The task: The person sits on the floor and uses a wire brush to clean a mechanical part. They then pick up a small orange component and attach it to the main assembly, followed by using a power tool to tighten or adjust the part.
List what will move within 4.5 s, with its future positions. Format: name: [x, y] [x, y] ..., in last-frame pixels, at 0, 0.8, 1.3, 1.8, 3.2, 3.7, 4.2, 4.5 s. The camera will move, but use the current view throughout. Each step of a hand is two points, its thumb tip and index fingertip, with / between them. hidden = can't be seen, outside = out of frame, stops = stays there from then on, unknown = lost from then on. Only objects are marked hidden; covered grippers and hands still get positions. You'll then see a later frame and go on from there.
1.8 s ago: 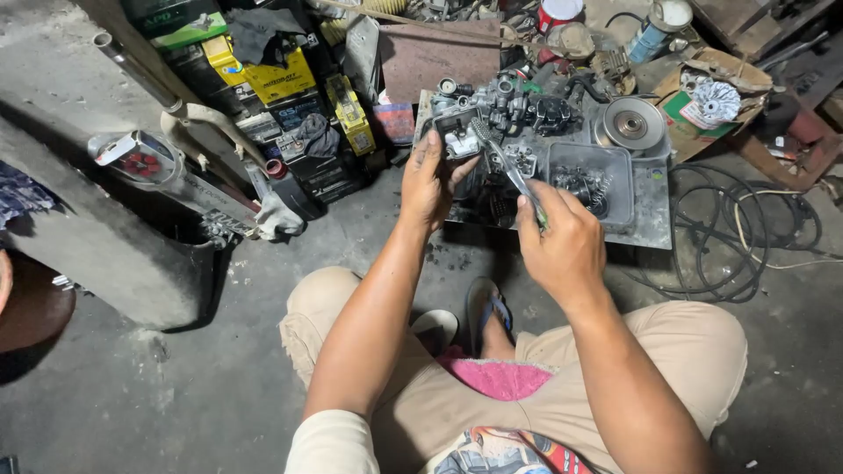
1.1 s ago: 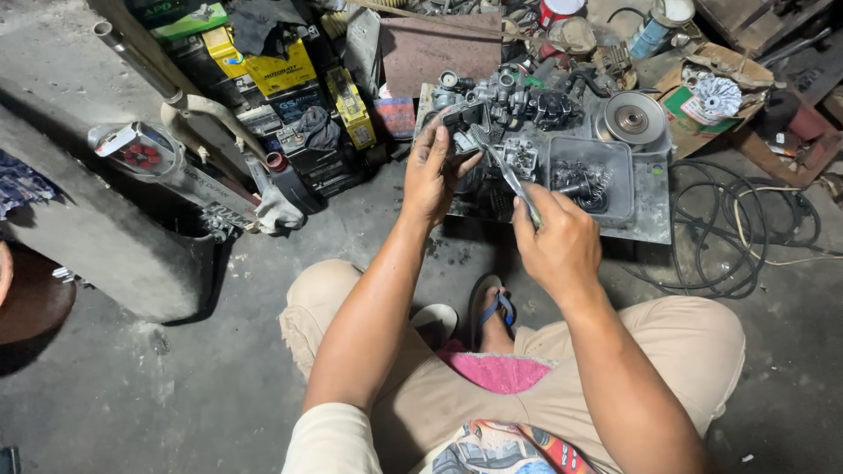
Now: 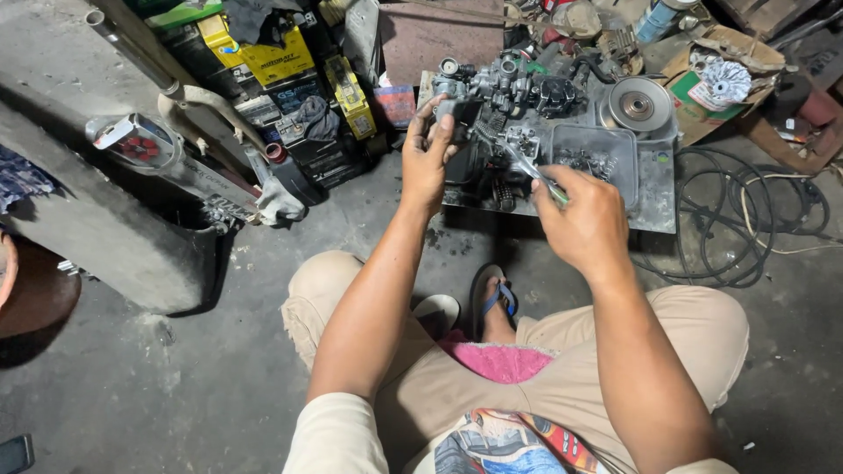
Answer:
silver metal carburetor bowl: [456, 120] [452, 119] [454, 120] [462, 121] [489, 135] [475, 125] [465, 121] [475, 120]
wire brush with green and gray handle: [523, 162] [521, 160] [492, 172] [505, 163] [530, 162] [530, 170] [517, 164] [523, 160]
left hand: [445, 119]/[438, 100] [420, 109]/[439, 106] [437, 115]/[439, 102] [467, 127]/[451, 104] [508, 163]/[476, 101] [500, 152]/[454, 96] [486, 144]/[440, 90] [493, 145]/[451, 87]
right hand: [540, 188]/[539, 177] [533, 197]/[529, 183] [507, 198]/[504, 185] [516, 186]/[515, 174] [546, 187]/[545, 178] [544, 200]/[545, 191] [527, 192]/[529, 181] [533, 187]/[535, 175]

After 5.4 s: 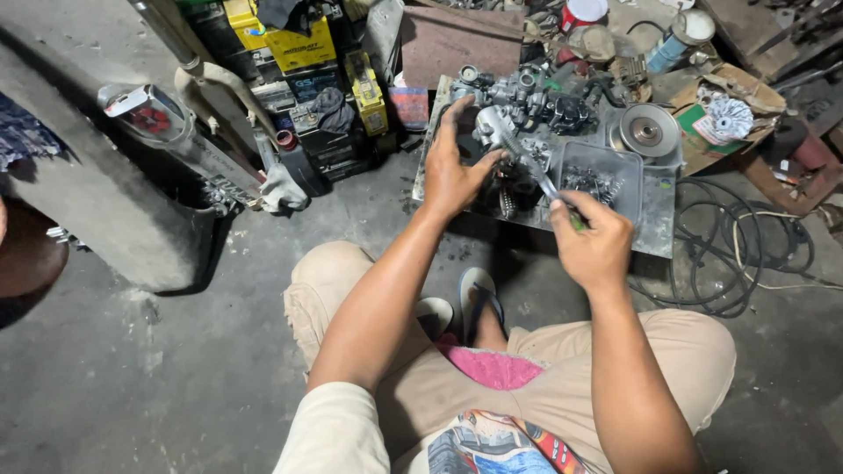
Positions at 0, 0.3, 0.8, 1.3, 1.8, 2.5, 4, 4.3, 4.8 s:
silver metal carburetor bowl: [491, 128] [492, 130] [496, 133] [504, 139] [500, 133] [506, 137] [504, 139] [492, 132] [483, 132]
left hand: [503, 155]/[468, 95] [508, 157]/[471, 95] [513, 159]/[474, 100] [514, 168]/[485, 109] [518, 159]/[477, 97] [518, 163]/[483, 105] [508, 163]/[477, 106] [504, 157]/[467, 101] [501, 149]/[458, 107]
right hand: [561, 208]/[556, 199] [559, 201]/[557, 194] [562, 200]/[561, 191] [565, 194]/[566, 185] [558, 203]/[558, 196] [560, 201]/[564, 192] [555, 197]/[553, 192] [562, 210]/[564, 206] [562, 212]/[562, 208]

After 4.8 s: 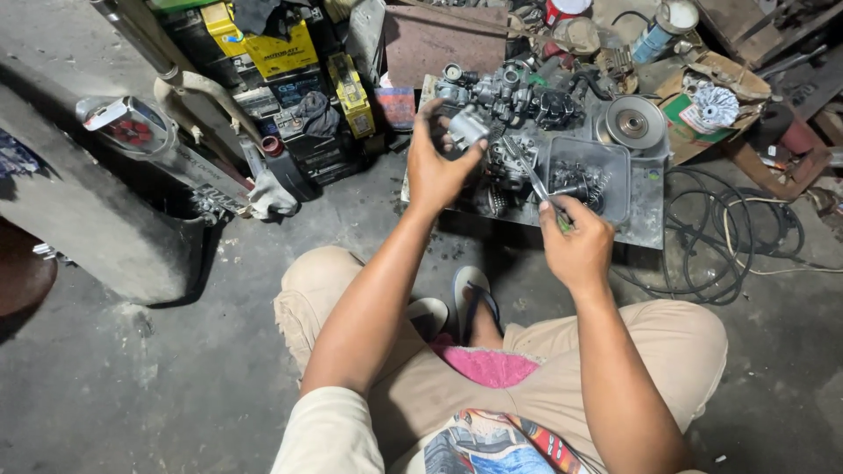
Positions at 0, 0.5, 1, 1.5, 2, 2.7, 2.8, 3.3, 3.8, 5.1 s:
wire brush with green and gray handle: [537, 183] [521, 168] [529, 170] [530, 172] [516, 172] [526, 175] [513, 174] [505, 173] [513, 176] [530, 172]
left hand: [485, 146]/[440, 105] [478, 136]/[463, 125] [439, 111]/[449, 123] [446, 116]/[463, 139] [449, 117]/[469, 146] [440, 114]/[463, 144] [441, 115]/[464, 145] [430, 111]/[454, 138] [426, 113]/[451, 138] [447, 118]/[455, 141]
right hand: [548, 207]/[548, 203] [532, 189]/[531, 184] [538, 192]/[539, 186] [535, 184]/[534, 176] [519, 188]/[522, 179] [532, 192]/[531, 185] [518, 190]/[517, 183] [514, 194]/[514, 185] [523, 196]/[522, 189] [533, 187]/[534, 176]

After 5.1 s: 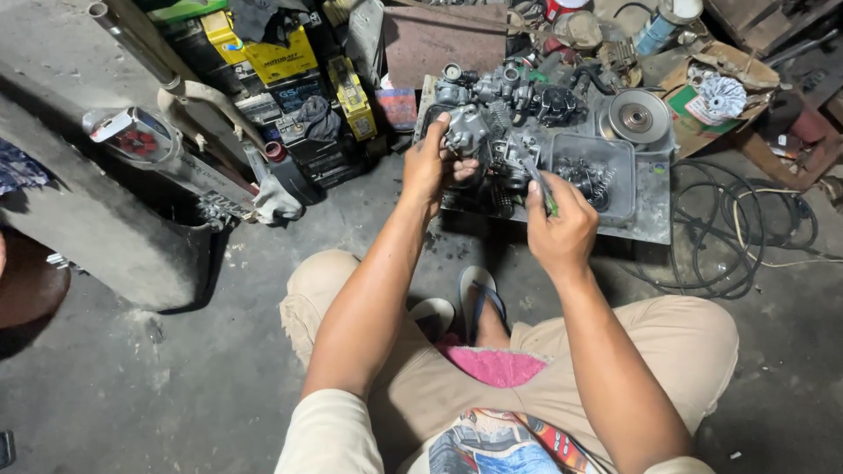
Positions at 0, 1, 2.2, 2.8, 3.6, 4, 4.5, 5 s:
left hand: [446, 118]/[456, 140] [446, 118]/[461, 151] [436, 115]/[460, 145] [427, 114]/[454, 142] [427, 115]/[456, 143] [439, 116]/[457, 143] [455, 123]/[454, 149] [440, 113]/[460, 144]
right hand: [535, 185]/[535, 174] [520, 188]/[521, 179] [534, 194]/[532, 188] stops

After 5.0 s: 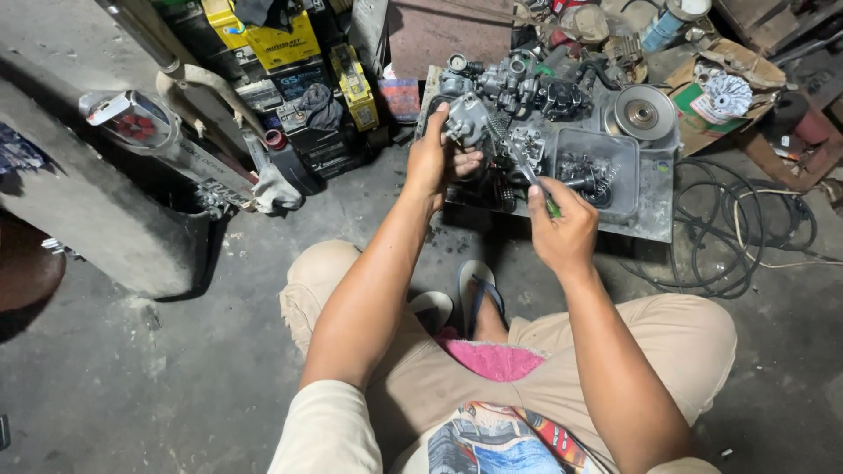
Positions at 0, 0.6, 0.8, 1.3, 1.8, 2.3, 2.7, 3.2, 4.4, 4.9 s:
wire brush with green and gray handle: [526, 167] [519, 172] [513, 172] [513, 172] [506, 176] [515, 172] [523, 169] [518, 172] [516, 168] [531, 162]
left hand: [445, 104]/[464, 136] [453, 113]/[455, 140] [452, 112]/[457, 140] [456, 114]/[467, 146] [432, 106]/[459, 136] [438, 104]/[463, 135] [455, 111]/[453, 122] [464, 113]/[460, 125] stops
right hand: [536, 189]/[533, 184] [526, 190]/[527, 183] [523, 191]/[523, 183] [522, 191]/[522, 183] [515, 195]/[517, 188] [523, 191]/[523, 183] [532, 186]/[534, 179] [526, 191]/[526, 183] [526, 187]/[525, 179] [540, 188]/[539, 176]

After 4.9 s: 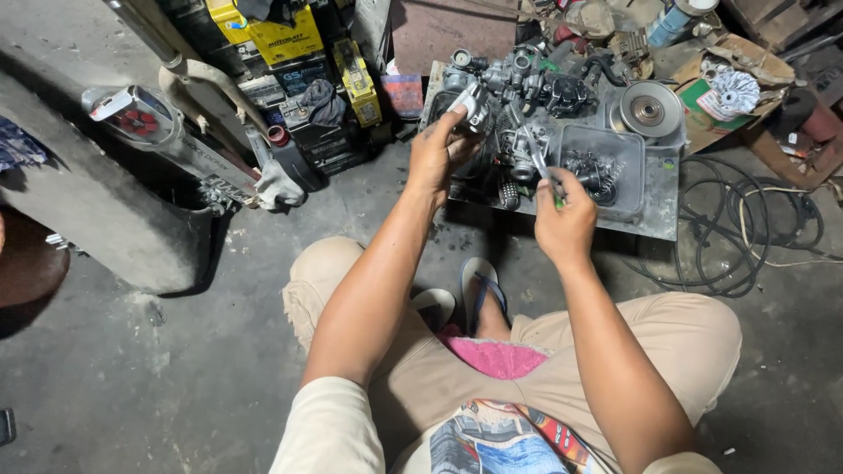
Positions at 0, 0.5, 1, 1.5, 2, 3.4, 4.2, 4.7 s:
silver metal carburetor bowl: [470, 108] [479, 111] [478, 109] [482, 112] [482, 115] [553, 100] [581, 119] [608, 123]
wire brush with green and gray handle: [537, 158] [494, 169] [474, 172] [481, 183] [483, 187] [480, 174] stops
left hand: [465, 108]/[467, 119] [498, 135]/[460, 95] [491, 135]/[455, 94] [493, 139]/[458, 97] [492, 140]/[462, 89] [555, 127]/[531, 101] [556, 146]/[568, 88] [529, 129]/[522, 91]
right hand: [545, 185]/[545, 173] [503, 188]/[503, 184] [486, 186]/[489, 184] [491, 203]/[496, 194] [500, 215]/[510, 207] [567, 114]/[560, 94] [582, 155]/[593, 103] [603, 152]/[628, 115]

